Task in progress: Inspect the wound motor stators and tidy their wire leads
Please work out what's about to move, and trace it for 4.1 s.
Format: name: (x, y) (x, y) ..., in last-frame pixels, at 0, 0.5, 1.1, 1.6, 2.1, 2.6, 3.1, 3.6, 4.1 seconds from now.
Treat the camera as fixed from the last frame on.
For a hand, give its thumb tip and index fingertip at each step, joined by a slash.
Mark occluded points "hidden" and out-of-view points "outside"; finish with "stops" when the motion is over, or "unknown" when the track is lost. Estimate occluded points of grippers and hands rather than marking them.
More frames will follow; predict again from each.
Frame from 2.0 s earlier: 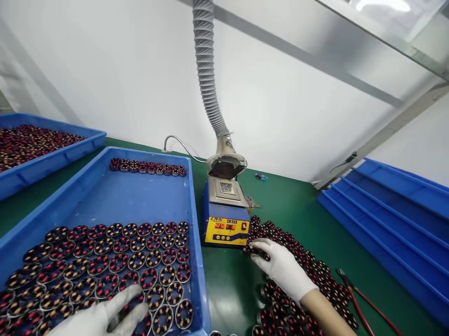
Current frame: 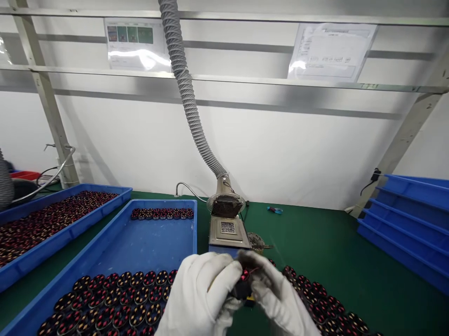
wound motor stator with red and copper coils: (242, 284) (235, 284) (232, 276) (229, 287) (226, 283) (237, 281) (234, 288) (229, 295) (231, 299)
left hand: (235, 291)/(238, 267) (208, 268)/(221, 275) (216, 280)/(221, 256) (205, 270)/(215, 269) (211, 277)/(220, 261) (223, 300)/(231, 259) (206, 272)/(213, 264) (214, 271)/(216, 276) (211, 292)/(220, 289)
right hand: (253, 277)/(250, 257) (245, 281)/(231, 259) (246, 275)/(232, 259) (237, 281)/(223, 264) (234, 274)/(224, 262) (253, 275)/(236, 265) (247, 282)/(227, 268) (242, 284)/(225, 270) (248, 291)/(223, 268)

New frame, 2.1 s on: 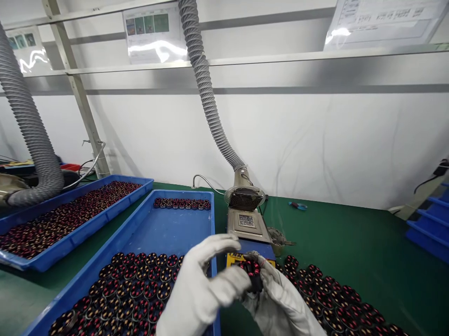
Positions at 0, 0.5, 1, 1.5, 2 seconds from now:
wound motor stator with red and copper coils: (251, 275) (264, 275) (262, 282) (256, 288) (259, 292)
left hand: (236, 268)/(246, 253) (248, 292)/(258, 253) (230, 262)/(238, 255) (240, 263)/(242, 268) (236, 283)/(247, 281)
right hand: (260, 268)/(248, 254) (283, 271)/(263, 259) (276, 278)/(252, 261) (270, 279)/(249, 262) (280, 288)/(248, 261)

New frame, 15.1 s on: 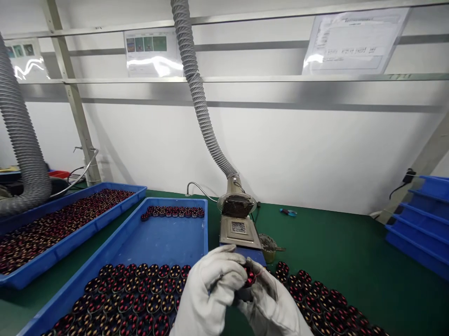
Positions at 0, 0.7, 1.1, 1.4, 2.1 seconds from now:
wound motor stator with red and copper coils: (246, 281) (242, 291) (241, 286) (242, 291) (245, 294)
left hand: (230, 274)/(246, 279) (224, 273)/(230, 274) (233, 280)/(240, 282) (238, 289)/(245, 273) (235, 282)/(234, 282)
right hand: (250, 279)/(243, 259) (248, 282)/(234, 267) (248, 286)/(239, 263) (249, 287)/(245, 262) (258, 286)/(241, 273)

